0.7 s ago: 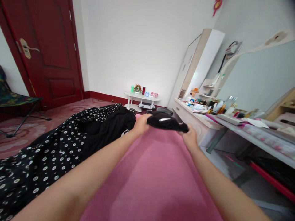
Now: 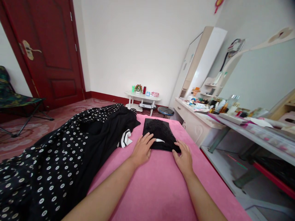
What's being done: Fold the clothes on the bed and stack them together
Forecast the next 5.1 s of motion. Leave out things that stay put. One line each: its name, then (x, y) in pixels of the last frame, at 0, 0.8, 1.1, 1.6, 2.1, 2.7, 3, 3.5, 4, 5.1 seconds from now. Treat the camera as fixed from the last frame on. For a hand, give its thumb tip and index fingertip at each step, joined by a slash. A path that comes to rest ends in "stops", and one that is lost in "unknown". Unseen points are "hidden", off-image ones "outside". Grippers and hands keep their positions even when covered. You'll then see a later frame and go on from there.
black leggings: (159, 135) (159, 134) (158, 135) (159, 134) (157, 129) (160, 130) (165, 122) (167, 124) (170, 127) (170, 127)
left hand: (149, 150)/(156, 141) (153, 145)/(154, 141) (146, 140)/(148, 142) (147, 142)/(144, 135) (159, 155)/(162, 148) (142, 140)/(143, 138) (145, 140)/(146, 139) (147, 143)/(147, 141) (148, 146)/(148, 141) (149, 163)/(145, 152)
right hand: (174, 151)/(173, 144) (160, 140)/(159, 134) (169, 138)/(168, 138) (169, 140)/(179, 137) (153, 133)/(162, 130) (171, 132)/(170, 128) (178, 121)/(175, 119) (167, 132)/(163, 123) (160, 140)/(164, 135) (165, 160)/(167, 153)

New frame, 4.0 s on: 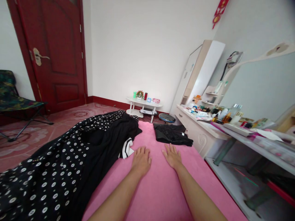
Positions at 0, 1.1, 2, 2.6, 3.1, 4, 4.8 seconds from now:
black dress with polka-dot sleeves: (74, 163) (74, 163) (74, 163) (77, 177) (99, 201) (99, 182) (116, 181)
left hand: (151, 157)/(150, 151) (152, 178)/(148, 164) (110, 139)/(114, 131) (71, 132)/(75, 130) (170, 107)/(165, 109) (158, 180)/(161, 176) (90, 145)/(86, 138)
right hand: (163, 150)/(166, 144) (169, 174)/(170, 165) (173, 173)/(170, 167) (173, 172)/(170, 166) (176, 172)/(174, 167) (152, 188)/(152, 173) (197, 175)/(194, 171)

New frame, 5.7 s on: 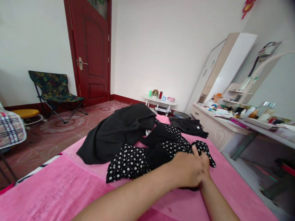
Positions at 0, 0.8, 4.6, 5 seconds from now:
black dress with polka-dot sleeves: (159, 150) (168, 159) (193, 165) (176, 145)
right hand: (193, 146)/(191, 151) (191, 146)/(192, 151) (247, 131)/(242, 128) (191, 163)/(189, 154)

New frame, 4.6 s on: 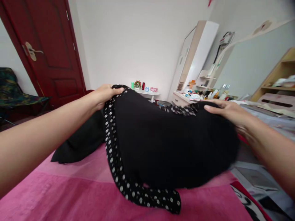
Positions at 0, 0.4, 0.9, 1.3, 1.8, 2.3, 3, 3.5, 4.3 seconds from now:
black dress with polka-dot sleeves: (166, 144) (155, 131) (154, 135) (154, 135) (154, 135) (154, 135) (154, 135) (155, 134) (168, 144)
left hand: (123, 92)/(121, 94) (147, 136)/(148, 131) (144, 139)/(147, 138) (144, 135)/(146, 133) (149, 146)/(145, 127) (149, 147)/(149, 141) (149, 145)/(149, 140) (138, 125)/(133, 118) (193, 175)/(198, 173)
right hand: (204, 109)/(202, 107) (168, 144)/(167, 136) (169, 145)/(167, 142) (169, 145)/(167, 142) (169, 145)/(167, 142) (169, 145)/(166, 142) (169, 145)/(166, 142) (170, 145)/(167, 142) (190, 152)/(190, 144)

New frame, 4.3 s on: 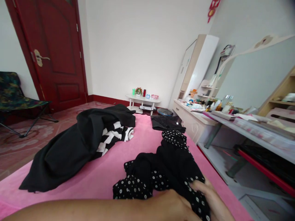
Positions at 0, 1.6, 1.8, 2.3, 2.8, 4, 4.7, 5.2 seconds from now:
black dress with polka-dot sleeves: (166, 169) (149, 157) (155, 155) (156, 153) (155, 172) hidden (151, 162) (152, 162)
left hand: outside (130, 120)/(130, 104) (131, 149)/(138, 138) (124, 168)/(140, 165) outside unknown
right hand: (193, 181)/(192, 168) (201, 112)/(194, 114) (172, 152)/(167, 143) (192, 190)/(171, 172) outside/(192, 208) (153, 151)/(151, 152) (169, 144)/(171, 138) unknown

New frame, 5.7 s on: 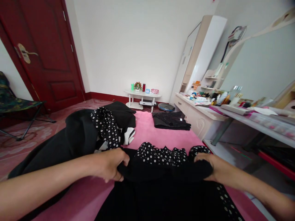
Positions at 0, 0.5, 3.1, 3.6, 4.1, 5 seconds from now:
black dress with polka-dot sleeves: (164, 187) (161, 155) (161, 176) (161, 164) (161, 164) (154, 161)
left hand: (122, 176)/(126, 168) (138, 111)/(137, 102) (152, 155)/(159, 148) (143, 138)/(141, 131) stops
right hand: (202, 174)/(197, 168) (182, 109)/(186, 104) (203, 154)/(199, 151) (188, 140)/(194, 134) (195, 136)/(199, 127) (150, 147)/(150, 139)

